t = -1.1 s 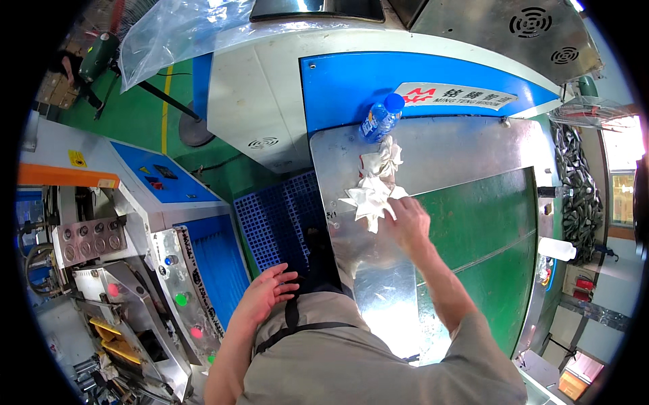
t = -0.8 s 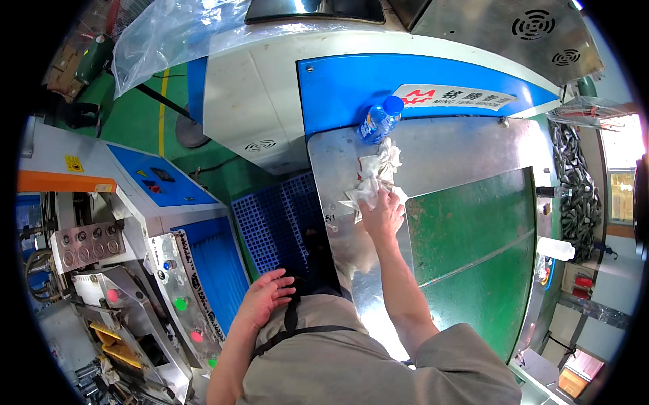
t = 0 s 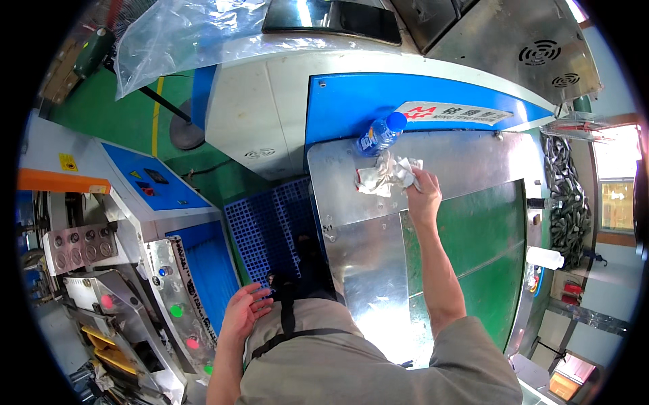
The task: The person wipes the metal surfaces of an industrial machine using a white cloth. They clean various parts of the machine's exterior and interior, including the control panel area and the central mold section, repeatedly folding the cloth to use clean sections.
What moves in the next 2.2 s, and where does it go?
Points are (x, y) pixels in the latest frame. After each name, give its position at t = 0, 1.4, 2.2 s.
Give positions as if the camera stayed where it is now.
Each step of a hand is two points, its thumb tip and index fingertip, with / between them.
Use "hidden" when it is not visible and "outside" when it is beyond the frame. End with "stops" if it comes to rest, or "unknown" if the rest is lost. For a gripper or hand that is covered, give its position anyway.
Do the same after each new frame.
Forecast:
white cloth with red trim: (375, 177) (260, 246) (140, 216)
left hand: (251, 293)/(258, 285) (249, 346)/(246, 329) (215, 340)/(212, 328)
right hand: (405, 182)/(409, 171) (259, 243)/(251, 219) (137, 216)/(132, 206)

